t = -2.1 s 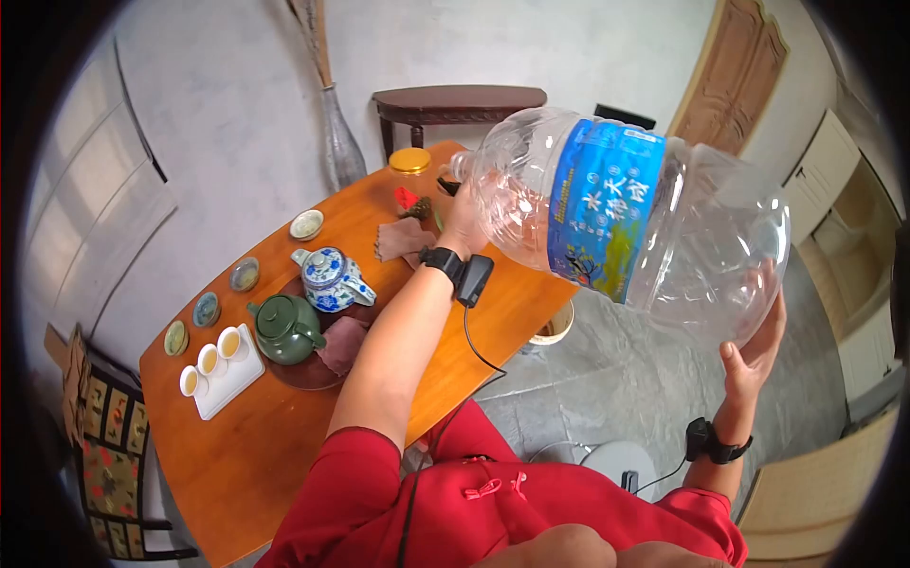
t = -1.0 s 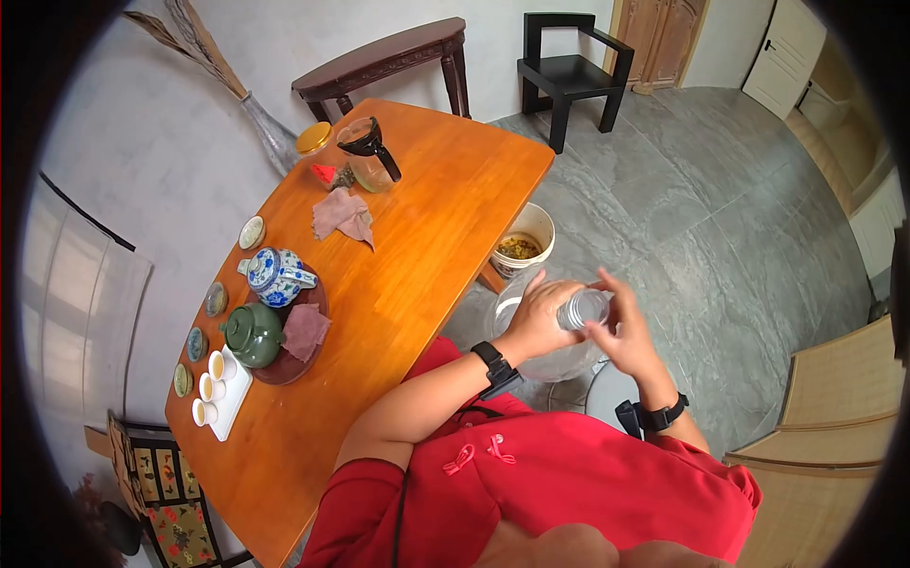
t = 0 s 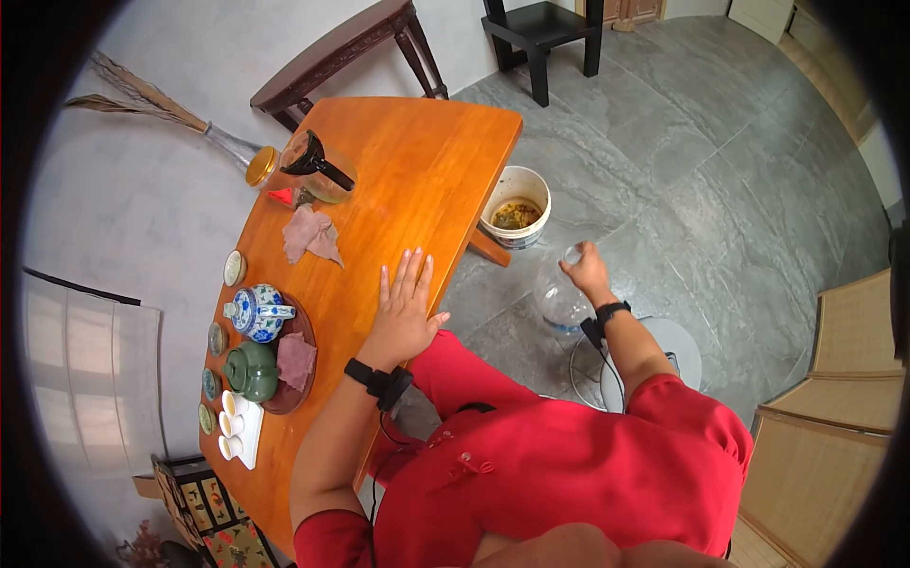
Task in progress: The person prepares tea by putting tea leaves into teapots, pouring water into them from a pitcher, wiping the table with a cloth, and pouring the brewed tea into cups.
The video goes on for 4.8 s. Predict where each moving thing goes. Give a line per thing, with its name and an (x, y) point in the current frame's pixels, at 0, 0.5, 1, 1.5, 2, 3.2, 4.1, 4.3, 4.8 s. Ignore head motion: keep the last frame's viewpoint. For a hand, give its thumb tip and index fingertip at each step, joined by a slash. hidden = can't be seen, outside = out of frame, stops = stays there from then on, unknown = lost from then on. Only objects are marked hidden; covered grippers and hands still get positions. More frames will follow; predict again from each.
large clear plastic water bottle with blue label: (566, 291) (556, 252) stops
left hand: (443, 315)/(427, 258) (442, 311)/(428, 256) (440, 312)/(428, 258) (442, 311)/(425, 259) (344, 381)/(356, 362) (280, 412)/(288, 419) (257, 418)/(273, 430) (248, 436)/(251, 429) outside
right hand: (563, 262)/(580, 245) (559, 228)/(572, 212) (571, 233)/(589, 211) (552, 328)/(552, 327) (475, 300)/(470, 299) (338, 409)/(336, 406) stops

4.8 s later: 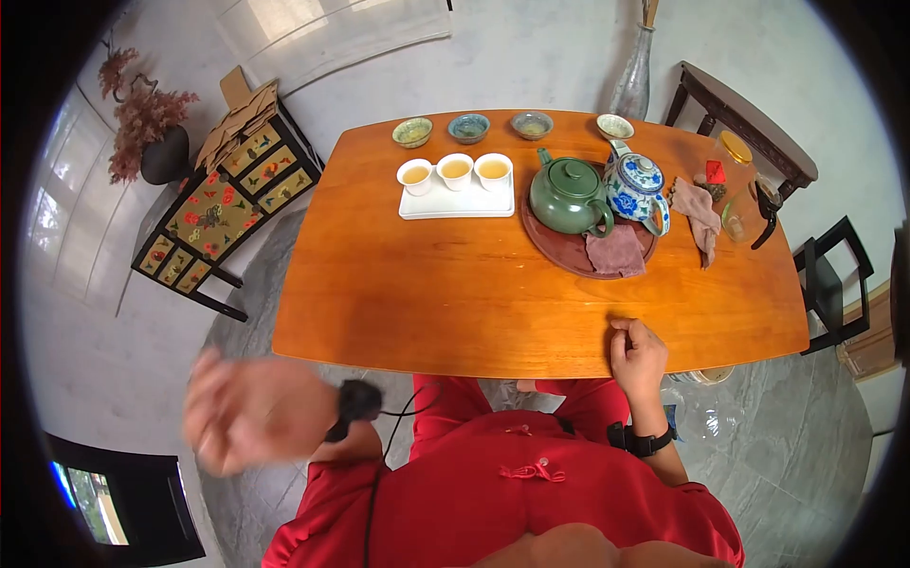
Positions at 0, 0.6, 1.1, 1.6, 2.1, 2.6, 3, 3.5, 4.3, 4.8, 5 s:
pale pinkish-brown wiping cloth: (697, 212) (697, 212) (697, 212) (697, 212) (697, 212) (697, 212) (697, 212) (696, 207) (711, 299) (699, 285) (700, 286)
left hand: (225, 420)/(190, 422) (584, 254)/(587, 259) (542, 220)/(528, 237) (545, 223)/(528, 239) (547, 229)/(529, 240) (559, 256)/(536, 260) (556, 250)/(532, 257) (550, 247)/(527, 254) (554, 248)/(530, 255) (579, 303)/(551, 297) (581, 299)/(551, 293)
right hand: (623, 329)/(621, 328) (624, 332)/(622, 329) (624, 329)/(621, 327) (621, 329)/(620, 328) (636, 303)/(631, 299) (638, 249)/(633, 239) (698, 252)/(697, 246) (701, 218)/(706, 210) (716, 305)/(727, 300) (697, 310)/(711, 297) (702, 309)/(713, 300)

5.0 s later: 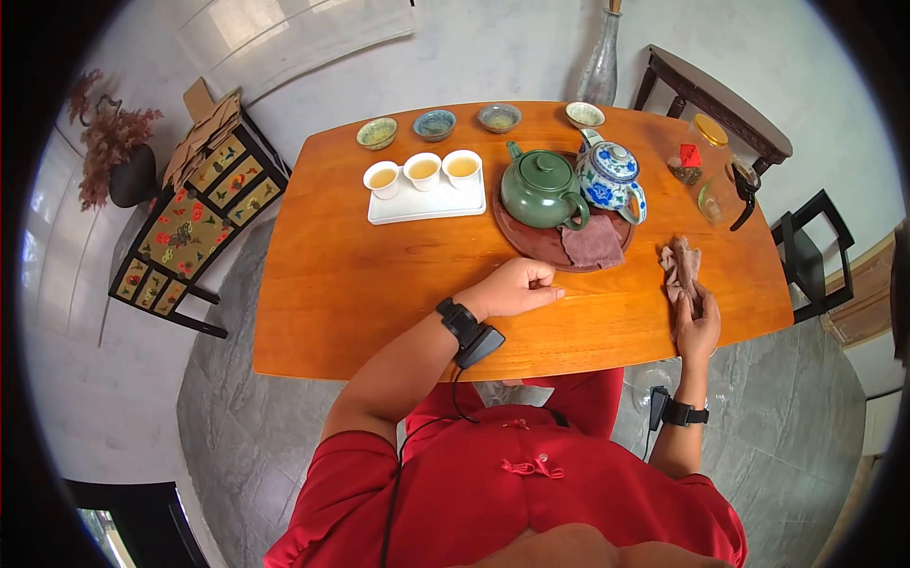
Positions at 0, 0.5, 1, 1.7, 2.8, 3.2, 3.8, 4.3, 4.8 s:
left hand: (561, 294)/(529, 290) (548, 289)/(522, 280) (540, 284)/(521, 274) (418, 323)/(417, 323) (371, 329)/(369, 332) stops

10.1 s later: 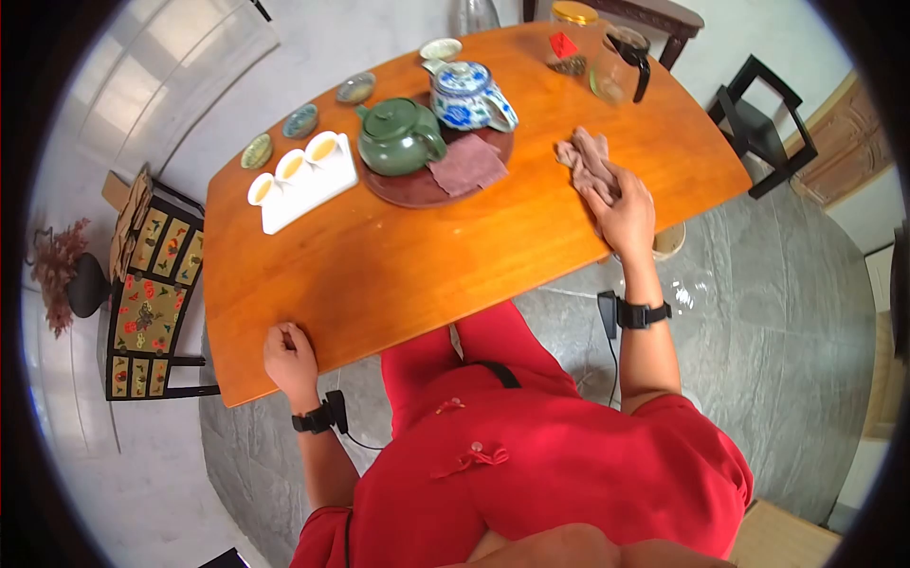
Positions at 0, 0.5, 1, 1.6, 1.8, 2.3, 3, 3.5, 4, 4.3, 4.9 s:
pale pinkish-brown wiping cloth: (589, 163) (583, 163) (584, 163) (581, 164) (582, 165) (586, 166) (575, 138) (540, 100) (712, 170) (699, 144) (623, 128)
left hand: (290, 326)/(291, 332) (290, 329)/(291, 333) (294, 331)/(294, 335) (291, 332)/(292, 337) (289, 330)/(290, 335) (288, 329)/(290, 335) (298, 318)/(297, 321) (354, 219)/(345, 236) (338, 214)/(332, 231) (336, 212)/(332, 230) (329, 211)/(327, 227)
right hand: (588, 189)/(606, 166) (586, 189)/(604, 165) (590, 189)/(607, 167) (586, 189)/(603, 165) (584, 189)/(602, 166) (588, 189)/(607, 169) (579, 133)/(589, 118) (537, 115)/(537, 97) (713, 174)/(714, 163) (697, 122)/(694, 137) (630, 143)/(628, 125)

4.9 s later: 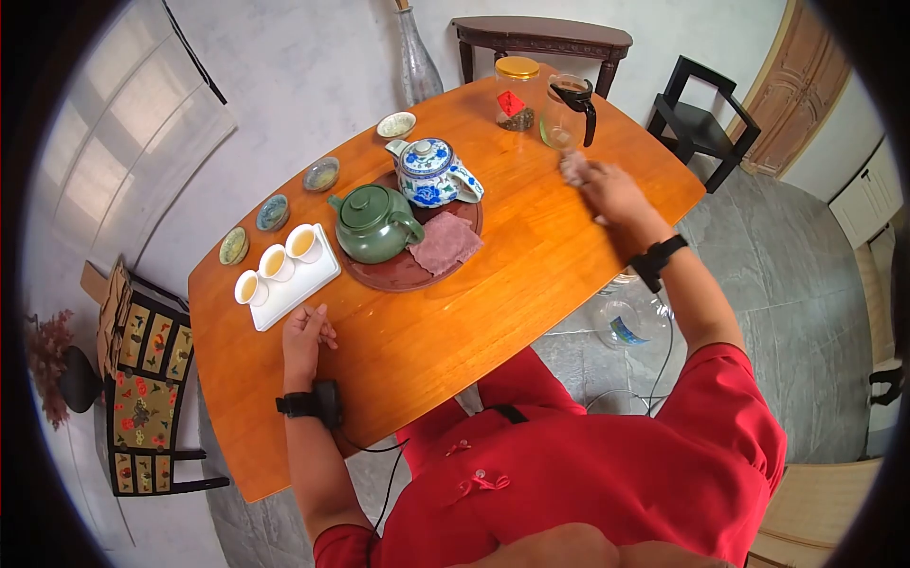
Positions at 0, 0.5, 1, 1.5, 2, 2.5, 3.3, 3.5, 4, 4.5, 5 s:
pale pinkish-brown wiping cloth: (579, 175) (684, 181) (508, 223) (366, 330) (380, 360) (405, 362) (262, 436) (343, 414) (229, 439) (262, 449) (378, 406)
left hand: (320, 305)/(321, 321) (323, 305)/(322, 321) (322, 304)/(322, 320) (322, 304)/(323, 321) (325, 305)/(325, 322) (405, 364)/(390, 333) (279, 442)/(270, 432) (362, 430)/(361, 417) (226, 451)/(224, 443) (279, 457)/(273, 448) (405, 432)/(409, 416)
right hand: (588, 187)/(583, 170) (681, 160)/(684, 166) (516, 230)/(503, 202) (380, 346)/(358, 328) (429, 359)/(399, 347) (492, 304)/(485, 298) stops

